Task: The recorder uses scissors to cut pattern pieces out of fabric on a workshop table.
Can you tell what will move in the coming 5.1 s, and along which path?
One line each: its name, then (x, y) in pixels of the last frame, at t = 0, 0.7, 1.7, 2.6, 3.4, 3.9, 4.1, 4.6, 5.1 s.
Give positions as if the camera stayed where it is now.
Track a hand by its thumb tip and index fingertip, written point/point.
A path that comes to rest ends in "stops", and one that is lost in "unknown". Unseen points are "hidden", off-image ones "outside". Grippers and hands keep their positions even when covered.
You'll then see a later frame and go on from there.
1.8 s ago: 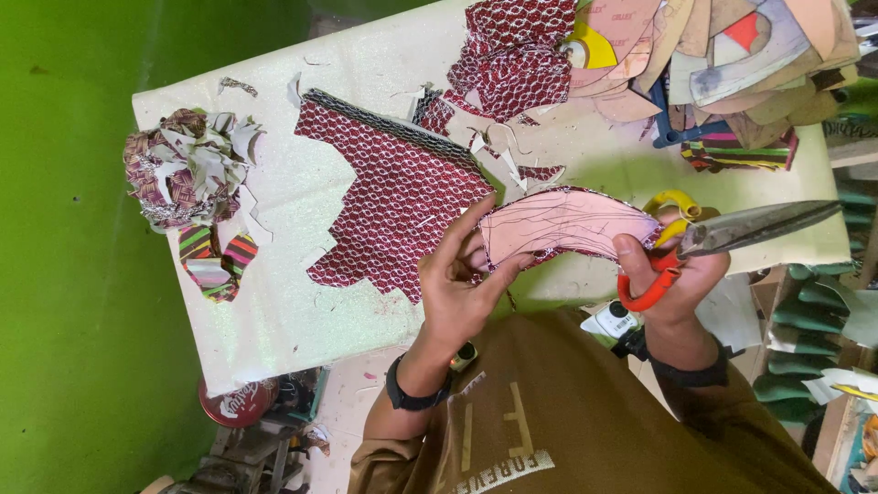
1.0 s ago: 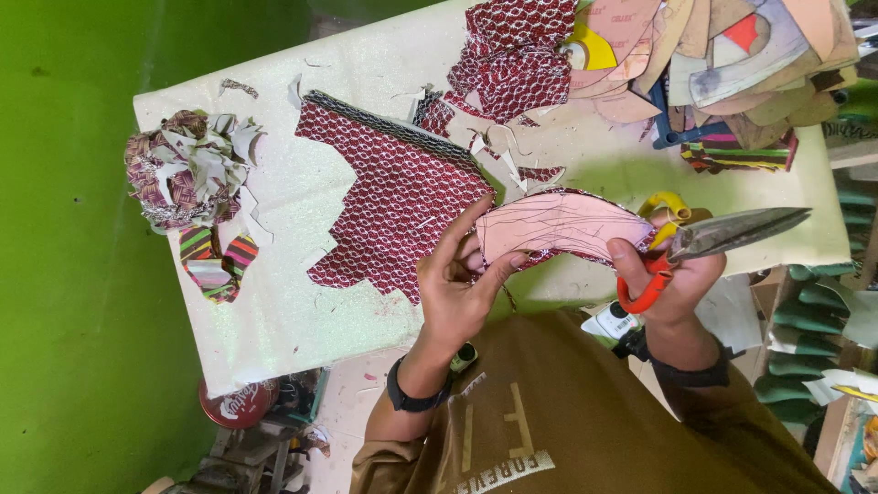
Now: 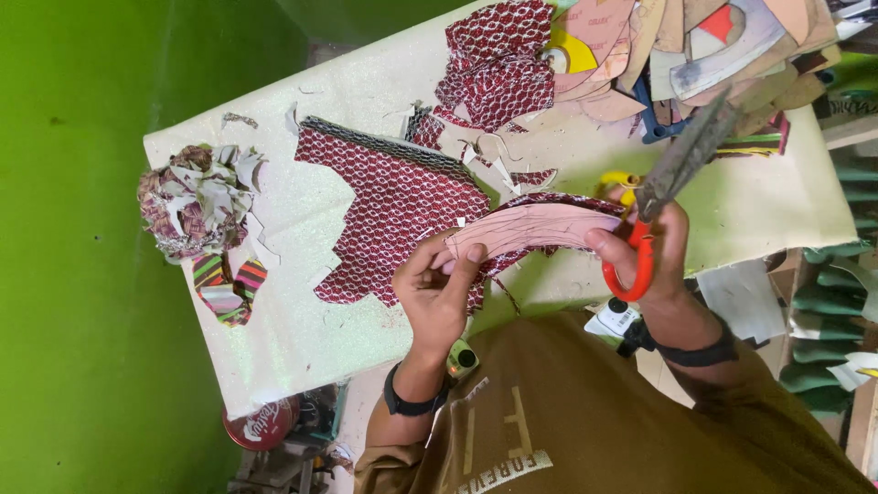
scissors with orange and yellow handles: (650, 196) (576, 198) (443, 235) (419, 327) (409, 360) (418, 356) (417, 362) (470, 362) (493, 360)
pink pattern template with red patterned fabric piece: (535, 226) (494, 240) (388, 312) (290, 360) (306, 368) (318, 369) (327, 368) (369, 370) (392, 370)
left hand: (476, 251)/(471, 236) (448, 271)/(439, 252) (373, 300)/(373, 292) (294, 323)/(297, 314) (322, 333)/(322, 325) (336, 333)/(339, 325) (347, 332)/(350, 323) (387, 330)/(391, 321) (413, 330)/(412, 322)
right hand: (594, 238)/(614, 207) (531, 231)/(548, 202) (411, 280)/(426, 251) (418, 373)/(406, 334) (406, 411)/(404, 371) (422, 404)/(416, 379) (425, 416)/(422, 381) (464, 416)/(477, 380) (505, 420)/(495, 374)

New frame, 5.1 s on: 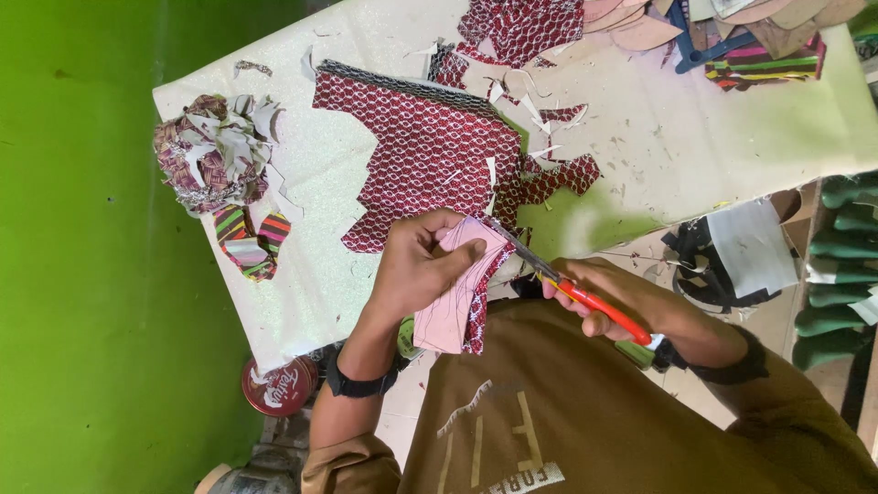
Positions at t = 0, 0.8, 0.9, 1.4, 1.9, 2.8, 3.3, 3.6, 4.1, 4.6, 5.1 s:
scissors with orange and yellow handles: (554, 277) (546, 267) (544, 267) (545, 260) (556, 250) (586, 226) (576, 231) (578, 234) (594, 189) (535, 172) (478, 170)
pink pattern template with red patterned fabric piece: (458, 285) (454, 287) (456, 290) (461, 286) (476, 281) (516, 270) (511, 275) (509, 278) (510, 252) (475, 218) (415, 201)
left hand: (479, 245)/(476, 238) (474, 246)/(472, 243) (477, 246)/(473, 244) (484, 245)/(480, 242) (501, 241)/(498, 237) (538, 230)/(536, 227) (533, 233)/(529, 231) (530, 235)/(532, 234) (517, 211)/(517, 210) (454, 183)/(450, 176) (390, 187)/(381, 167)
right hand: (578, 326)/(551, 297) (583, 328)/(555, 285) (581, 330)/(549, 280) (578, 327)/(553, 277) (589, 314)/(564, 265) (645, 294)/(584, 241) (618, 305)/(592, 231) (622, 300)/(595, 239) (596, 250)/(582, 220) (524, 234)/(521, 205) (456, 230)/(463, 226)

